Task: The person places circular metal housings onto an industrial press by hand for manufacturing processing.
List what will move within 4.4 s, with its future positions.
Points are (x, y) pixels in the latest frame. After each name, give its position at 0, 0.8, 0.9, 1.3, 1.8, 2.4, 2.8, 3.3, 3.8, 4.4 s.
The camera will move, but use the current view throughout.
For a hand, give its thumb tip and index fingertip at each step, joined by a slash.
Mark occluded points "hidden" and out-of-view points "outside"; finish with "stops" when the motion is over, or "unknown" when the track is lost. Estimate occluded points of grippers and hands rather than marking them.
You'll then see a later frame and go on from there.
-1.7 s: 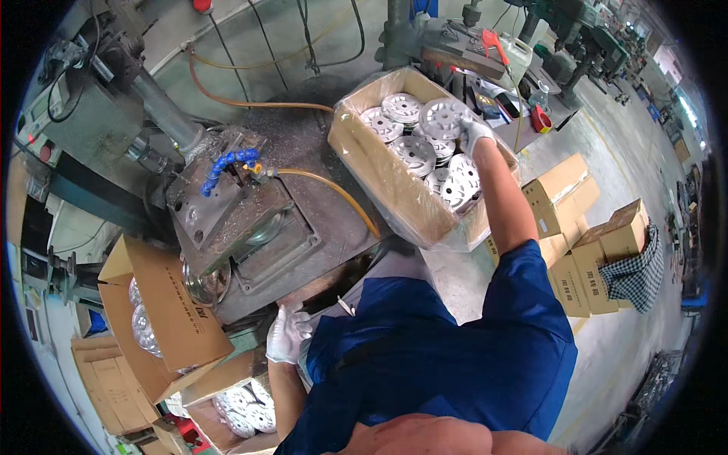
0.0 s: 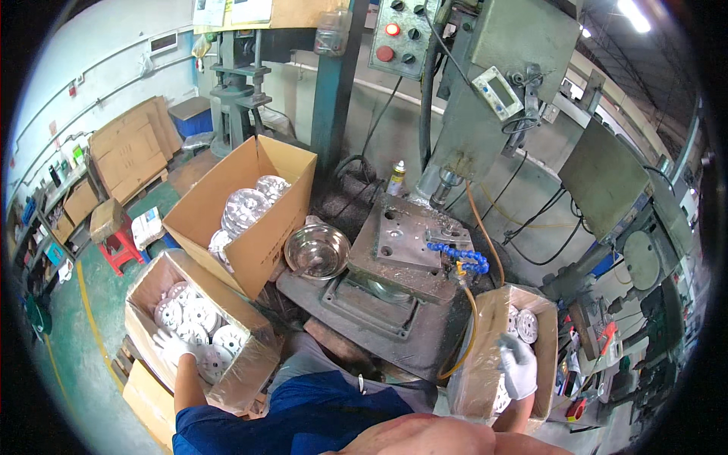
round silver metal housing: (212, 362) (214, 366) (214, 362) (211, 362) (209, 331) (352, 355) (392, 368) (394, 328) (376, 312) (379, 326)
left hand: (187, 341)/(165, 339) (209, 346)/(198, 334) (205, 345)/(197, 334) (204, 344)/(200, 338) (201, 316)/(199, 309) (349, 357)/(343, 345) (382, 387)/(390, 373) (372, 329)/(373, 313) (352, 301)/(357, 289) (357, 315)/(362, 305)
right hand: (502, 350)/(505, 336) (435, 376)/(435, 362) (434, 375)/(434, 362) unknown

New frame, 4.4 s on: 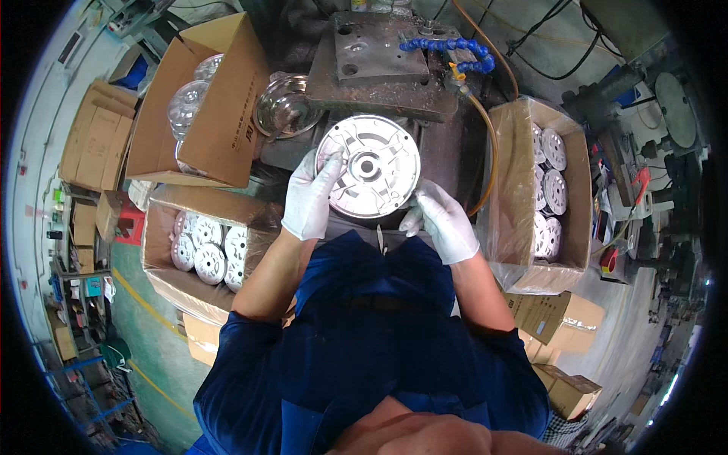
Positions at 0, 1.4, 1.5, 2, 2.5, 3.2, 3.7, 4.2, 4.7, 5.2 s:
round silver metal housing: (366, 166) (348, 74) (352, 56) (364, 48) stops
left hand: (337, 158)/(342, 144) (349, 59)/(316, 45) (352, 43)/(315, 30) (366, 34)/(329, 29) (368, 36)/(332, 36) (367, 35)/(335, 47) (367, 39)/(332, 43) stops
right hand: (421, 195)/(412, 183) (428, 213)/(414, 210) (428, 222)/(416, 219) (422, 230)/(415, 226) (414, 230)/(413, 226) (420, 230)/(420, 226) (418, 232)/(420, 227) (408, 234)/(411, 232) (408, 219)/(394, 225) (405, 220)/(391, 226)

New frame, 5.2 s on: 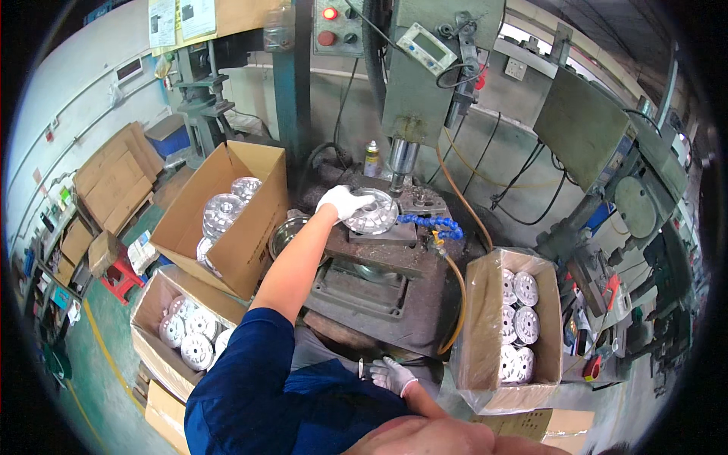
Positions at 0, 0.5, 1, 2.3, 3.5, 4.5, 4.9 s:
round silver metal housing: (370, 210) (370, 212) (371, 210) (372, 211) (355, 358) (527, 360) (528, 364)
left hand: (371, 200)/(349, 196) (370, 202)/(349, 196) (370, 200)/(349, 194) (379, 199)/(351, 194) (358, 347)/(369, 358) unknown
right hand: (386, 358)/(372, 363) (386, 359)/(372, 363) (386, 358)/(373, 363) (392, 357)/(379, 361) (382, 359)/(379, 351) (529, 354)/(531, 354) (517, 359)/(515, 353)

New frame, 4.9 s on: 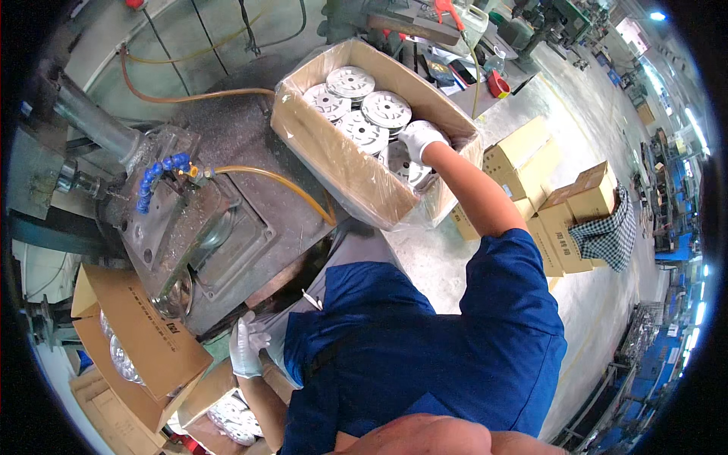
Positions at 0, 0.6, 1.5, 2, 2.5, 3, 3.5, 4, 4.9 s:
round silver metal housing: hidden hidden hidden hidden hidden (261, 419) (251, 432) (263, 339) (258, 313)
left hand: (238, 322)/(251, 317) (192, 428)/(193, 430) (190, 348)/(183, 358) (193, 273)/(177, 283) (200, 205)/(179, 212) (250, 406)/(254, 432) (244, 433)/(245, 433) (274, 339)/(268, 337) (254, 305)/(219, 291)
right hand: (414, 145)/(407, 141) (368, 251)/(359, 241) (305, 285)/(304, 299) (315, 270)/(312, 285) (315, 270)/(314, 284) (327, 251)/(327, 266) (323, 254)/(323, 268) (286, 269)/(289, 303) (266, 284)/(257, 283)

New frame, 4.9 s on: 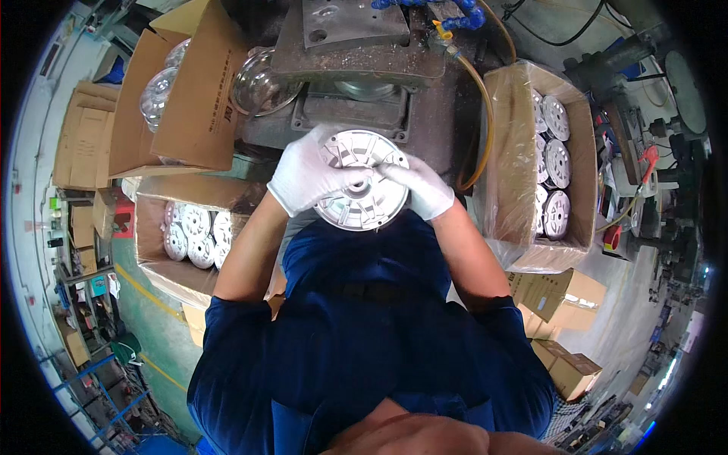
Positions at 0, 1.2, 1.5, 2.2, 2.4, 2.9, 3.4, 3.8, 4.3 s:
round silver metal housing: (357, 181) (342, 15) (343, 15) (333, 20) (333, 18) (340, 18) stops
left hand: (359, 171)/(337, 128) (343, 2)/(309, 8) (347, 0)/outside (339, 5)/outside (336, 3)/outside (344, 3)/outside (339, 1)/(311, 1) (338, 3)/(315, 6) (339, 4)/(315, 6)
right hand: (384, 169)/(370, 159) (424, 199)/(401, 203) stops

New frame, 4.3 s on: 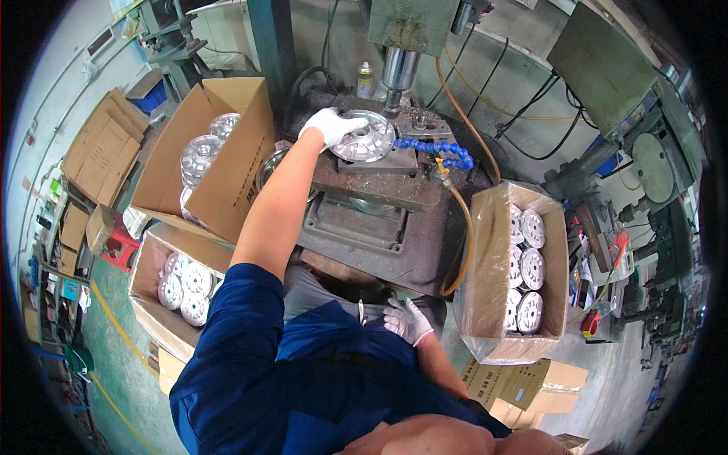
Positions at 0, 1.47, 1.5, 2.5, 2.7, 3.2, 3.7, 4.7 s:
round silver metal housing: (362, 135) (364, 134) (364, 134) (337, 293) (381, 304) (526, 235) (508, 216) (508, 215)
left hand: (364, 123)/(343, 118) (364, 122)/(342, 114) (364, 121)/(340, 112) (346, 278)/(356, 299) (379, 288)/(387, 287) (334, 263)/(339, 277) (274, 271)/(283, 279) (262, 303)/(264, 308)
right hand: (410, 298)/(389, 300) (410, 297)/(391, 299) (410, 297)/(391, 299) (372, 305)/(377, 277) (413, 307)/(414, 295) (536, 247)/(537, 247) (514, 227)/(517, 231) (513, 220)/(523, 217)

